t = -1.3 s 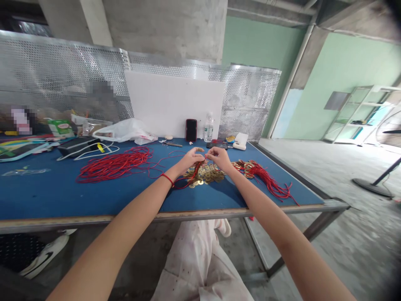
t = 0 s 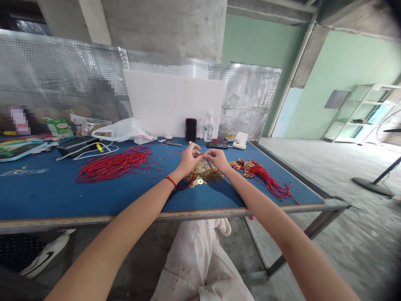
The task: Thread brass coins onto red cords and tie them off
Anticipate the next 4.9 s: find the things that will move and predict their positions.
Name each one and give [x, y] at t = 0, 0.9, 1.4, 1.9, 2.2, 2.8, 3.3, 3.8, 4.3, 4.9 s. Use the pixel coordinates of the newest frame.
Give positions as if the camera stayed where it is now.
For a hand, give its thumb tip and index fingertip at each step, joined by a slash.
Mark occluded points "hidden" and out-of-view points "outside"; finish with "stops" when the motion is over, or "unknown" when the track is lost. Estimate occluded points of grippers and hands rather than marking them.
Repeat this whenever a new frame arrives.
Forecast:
left hand: [204, 156]/[200, 150] [197, 150]/[193, 145] [196, 151]/[193, 148] [197, 154]/[193, 148] [200, 157]/[197, 149] [203, 159]/[205, 150] [204, 161]/[207, 151] [208, 162]/[207, 150] [205, 159]/[205, 155] [205, 158]/[203, 156]
right hand: [203, 156]/[204, 157] [207, 152]/[205, 151] [204, 166]/[196, 164] [205, 151]/[203, 151] [202, 157]/[201, 154] [202, 163]/[202, 156] [204, 160]/[205, 161] [209, 155]/[213, 158] [214, 153]/[215, 152] [212, 153]/[213, 151]

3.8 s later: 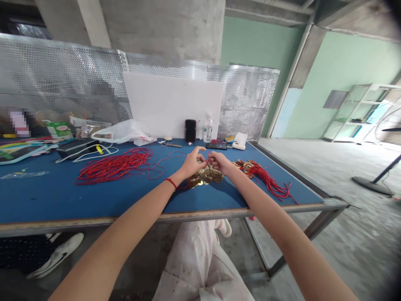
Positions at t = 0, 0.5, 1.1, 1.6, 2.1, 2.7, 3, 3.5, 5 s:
red cord with threaded brass coins: [203, 165] [198, 166] [197, 166] [197, 165] [196, 164] [197, 163] [197, 162] [196, 161] [199, 160]
left hand: [207, 163]/[207, 151] [204, 160]/[204, 156] [205, 159]/[202, 157] [205, 161]/[200, 156] [204, 159]/[202, 159] [205, 158]/[202, 161] [204, 158]/[201, 162] [202, 157]/[199, 160] [201, 156]/[197, 162]
right hand: [209, 156]/[213, 159] [213, 154]/[214, 153] [211, 154]/[213, 152] [201, 165]/[201, 162] [206, 155]/[207, 162] [206, 155]/[209, 161] [209, 152]/[211, 158] [212, 152]/[212, 158] [212, 148]/[216, 154]

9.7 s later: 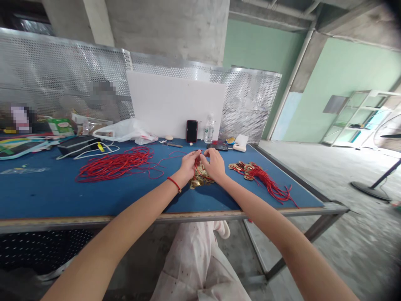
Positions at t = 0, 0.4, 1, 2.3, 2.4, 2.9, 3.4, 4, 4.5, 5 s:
left hand: [203, 150]/[200, 153] [205, 156]/[205, 156] [203, 156]/[204, 157] [205, 154]/[203, 155] [205, 154]/[203, 155] [203, 152]/[200, 152] [203, 152]/[199, 154] [207, 159]/[205, 156] [205, 162]/[204, 159] [206, 157]/[205, 158]

